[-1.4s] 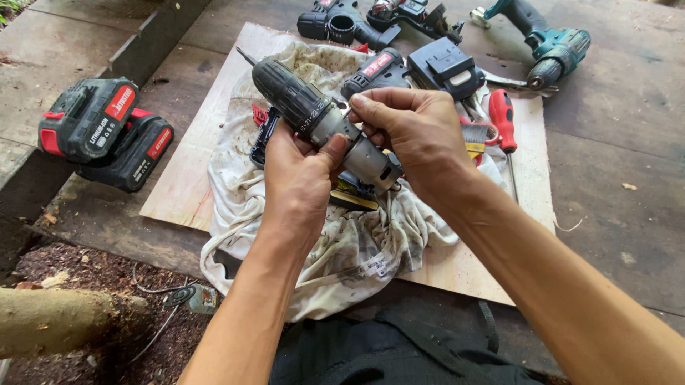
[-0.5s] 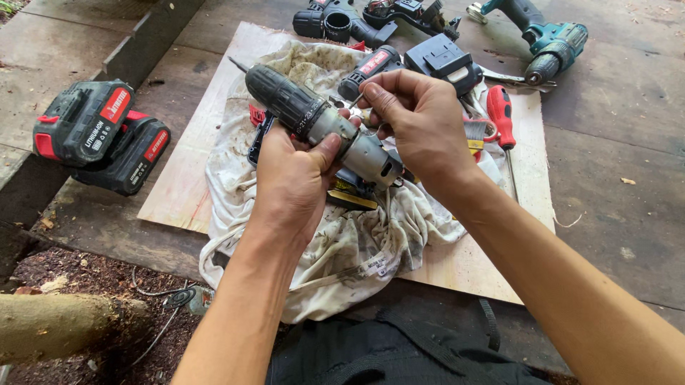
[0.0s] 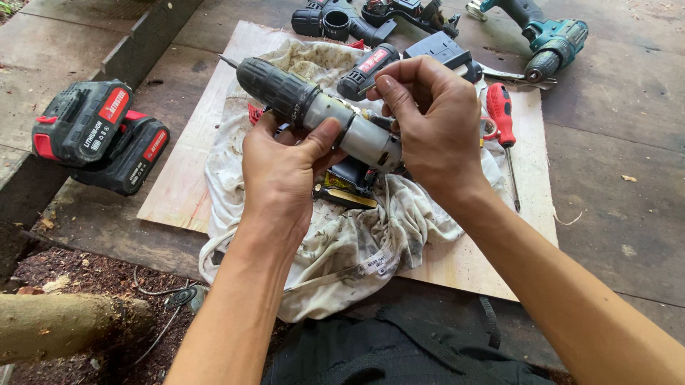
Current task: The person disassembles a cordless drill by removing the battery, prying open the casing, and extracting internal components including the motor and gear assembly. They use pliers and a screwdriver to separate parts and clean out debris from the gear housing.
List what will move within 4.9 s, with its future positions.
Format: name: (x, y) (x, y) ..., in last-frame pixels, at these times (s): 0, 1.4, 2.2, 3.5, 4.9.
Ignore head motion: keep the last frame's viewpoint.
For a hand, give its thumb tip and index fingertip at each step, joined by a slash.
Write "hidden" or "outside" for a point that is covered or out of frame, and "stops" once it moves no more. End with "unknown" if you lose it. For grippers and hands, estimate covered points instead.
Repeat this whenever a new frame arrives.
drill gearbox with black chuck: (291, 97) (284, 113) (281, 114) (275, 124) (291, 112)
silver drill motor with wires: (371, 143) (364, 134) hidden (364, 141) (361, 160)
yellow and black pliers: hidden hidden hidden (370, 119) (410, 76)
thin metal pin: (369, 89) (347, 102) (332, 107) hidden (329, 110)
left hand: (333, 123)/(317, 109) (338, 113)/(334, 114) (338, 118)/(317, 110) (307, 123)/(298, 109) (308, 111)/(310, 112)
right hand: (380, 80)/(377, 80) (359, 96)/(364, 94) (344, 110)/(349, 106) (404, 94)/(397, 85) (404, 61)/(390, 68)

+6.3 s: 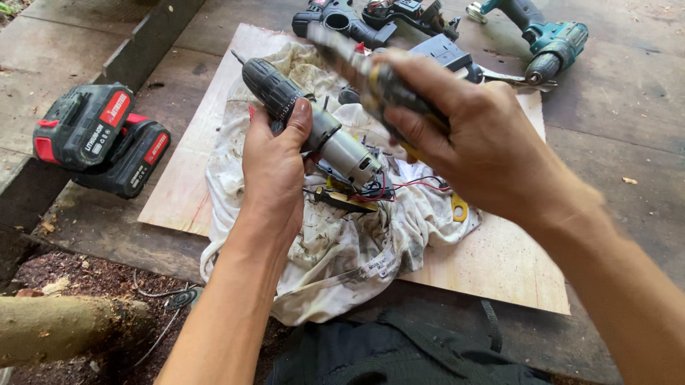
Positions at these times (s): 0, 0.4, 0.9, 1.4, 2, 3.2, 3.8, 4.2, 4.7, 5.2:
drill gearbox with black chuck: (285, 101) (285, 101) (284, 102) (284, 110) (282, 104) (280, 106) (272, 125) (269, 128) (277, 119) (291, 110)
silver drill motor with wires: (351, 158) (348, 159) (349, 161) (345, 164) (349, 159) (358, 154) (355, 156) (351, 160) (359, 149) (368, 131)
yellow and black pliers: (377, 86) (373, 107) (376, 84) (381, 114) (369, 112) stops
left hand: (301, 102)/(299, 100) (303, 103)/(302, 103) (305, 107)/(301, 104) (301, 111)/(298, 108) (302, 108)/(296, 101) (299, 114)/(297, 99) (297, 129)/(283, 109) (293, 135)/(283, 112) (302, 129)/(293, 107) (317, 123)/(298, 108)
right hand: (385, 113)/(378, 60) (381, 128)/(369, 88) (385, 120)/(376, 64) (390, 136)/(377, 88) (384, 138)/(369, 92) (362, 123)/(377, 78) (368, 74)/(364, 74) (382, 112)/(371, 107) (337, 185)/(364, 155) (338, 161)/(349, 140)

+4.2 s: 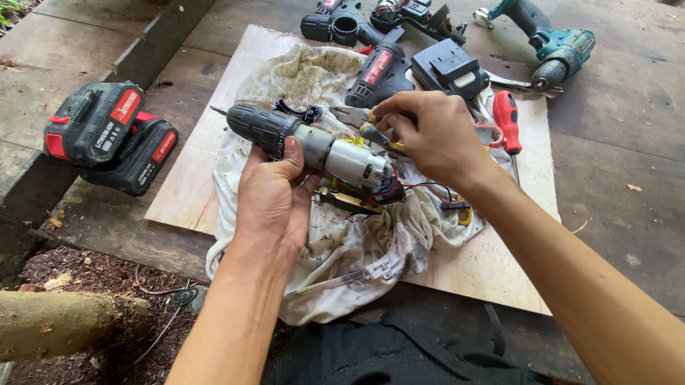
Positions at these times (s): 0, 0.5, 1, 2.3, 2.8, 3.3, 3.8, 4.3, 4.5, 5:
drill gearbox with black chuck: (275, 133) (284, 124) (298, 115) (320, 146) (310, 146) (308, 136) (311, 137) (306, 140) stops
silver drill motor with wires: (356, 165) (365, 155) (374, 137) (411, 134) (421, 143) (414, 155) hidden hidden hidden hidden
flat metal washer plate: hidden hidden hidden (336, 145) (319, 144) (313, 132) (316, 133) (311, 136) stops
left hand: (299, 140)/(290, 117) (308, 135)/(299, 112) (324, 128)/(304, 113) (329, 159)/(319, 146) (331, 163)/(313, 148) (336, 147)/(321, 130) (340, 151)/(322, 134) (334, 154)/(318, 141) (332, 157)/(317, 144) (332, 149)/(315, 131)
right hand: (387, 118)/(377, 112) (342, 190)/(370, 161) (343, 167)/(354, 145) (395, 177)/(414, 153) (408, 168)/(414, 133) (399, 160)/(403, 135) (341, 140)/(335, 136) (331, 135)/(329, 129) (326, 142)/(324, 133) (351, 123)/(359, 116)

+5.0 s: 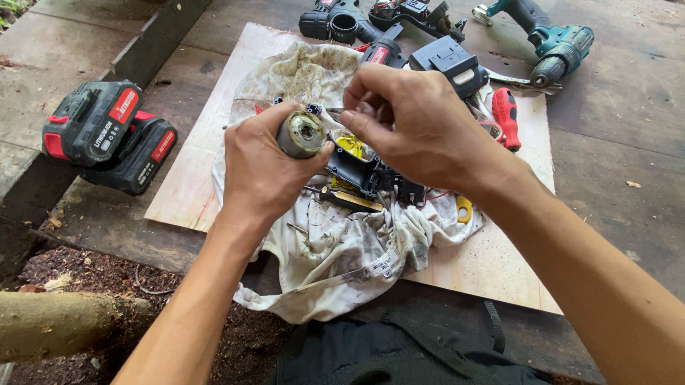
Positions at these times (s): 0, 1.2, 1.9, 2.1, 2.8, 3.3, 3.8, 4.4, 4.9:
drill gearbox with black chuck: (301, 135) (248, 130) (260, 133) (271, 137) (287, 151) (276, 134) (268, 128) (259, 123) (235, 120)
small black and yellow screwdriver: (351, 200) (332, 188) (346, 126) (347, 128) (352, 140) (360, 136) (345, 144) (322, 129) (333, 183)
flat metal washer plate: (306, 132) (248, 128) (260, 132) (273, 135) (291, 150) (279, 131) (270, 125) (273, 95) hidden
left hand: (332, 145)/(315, 127) (301, 142)/(280, 133) (305, 155)/(291, 136) (304, 158)/(292, 133) (300, 164)/(295, 151) (304, 152)/(291, 128) (297, 137)/(280, 119) (294, 133)/(272, 125) (267, 128)/(249, 117)
right hand: (352, 119)/(359, 112) (338, 196)/(354, 173) (323, 140)/(317, 121) (317, 148)/(313, 123) (338, 153)/(321, 138) (341, 146)/(330, 128) (320, 145)/(315, 129) (323, 136)/(308, 120) (330, 205)/(323, 190)

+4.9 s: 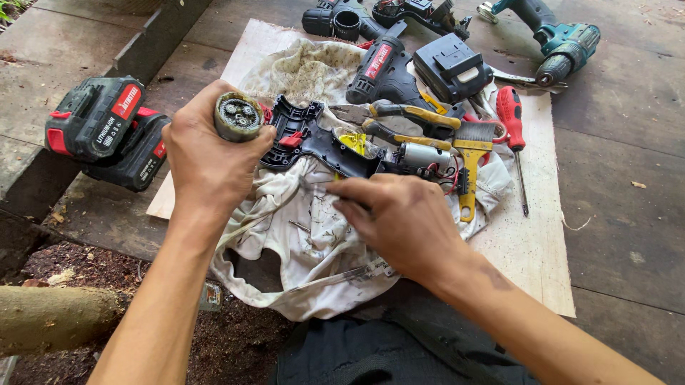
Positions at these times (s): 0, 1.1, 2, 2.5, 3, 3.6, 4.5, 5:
drill gearbox with black chuck: (239, 117) (253, 132) (254, 143) (261, 147) (261, 143) (252, 136) (242, 130) (239, 130)
small black and yellow screwdriver: (337, 180) (346, 179) (335, 166) (315, 164) (319, 167) (322, 169) (326, 171) (305, 159)
left hand: (270, 125)/(252, 114) (283, 141)/(269, 120) (290, 157)/(269, 135) (288, 157)/(274, 122) (291, 154)/(276, 127) (276, 142)/(263, 133) (275, 135)/(254, 127) (261, 129)/(244, 120)
right hand: (333, 203)/(326, 187) (332, 188)/(334, 165) (312, 159)/(319, 152) (288, 155)/(283, 143) (287, 155)/(288, 147) (327, 165)/(346, 163) (348, 170)/(350, 166) (309, 158)/(297, 149)

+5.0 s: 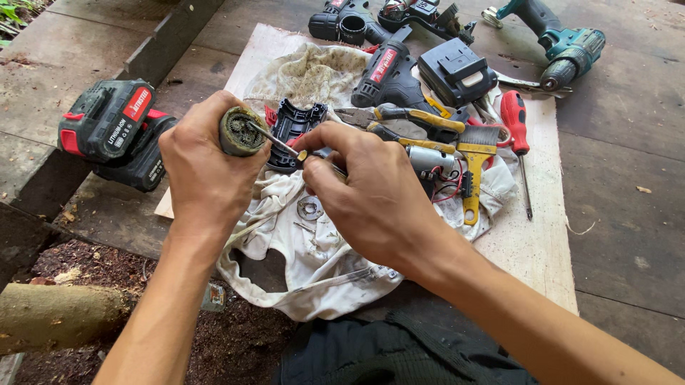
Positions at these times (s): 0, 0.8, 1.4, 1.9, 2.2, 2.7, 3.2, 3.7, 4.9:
drill gearbox with black chuck: (243, 132) (254, 128) (239, 137) (237, 139) (236, 137) (256, 141) (268, 155) (268, 155) (234, 135)
small black and yellow screwdriver: (307, 159) (306, 169) (330, 175) (346, 207) (350, 196) (340, 192) (366, 232) (366, 232) hidden
small metal planet gear: hidden (259, 117) (269, 114) (309, 194) stops
left hand: (265, 131)/(248, 122) (284, 133)/(267, 120) (268, 138)/(249, 133) (268, 142)/(247, 135) (276, 140)/(254, 130) (285, 146)/(263, 136) (288, 152)/(273, 139) (291, 155)/(276, 132) (276, 146)/(252, 124)
right hand: (311, 159)/(300, 150) (302, 149)/(279, 152) (331, 155)/(306, 152) (346, 204)/(340, 197) (350, 206)/(363, 203) (337, 201)/(349, 182) (287, 162)/(294, 157) (290, 159)/(297, 152) (322, 207)/(332, 197)

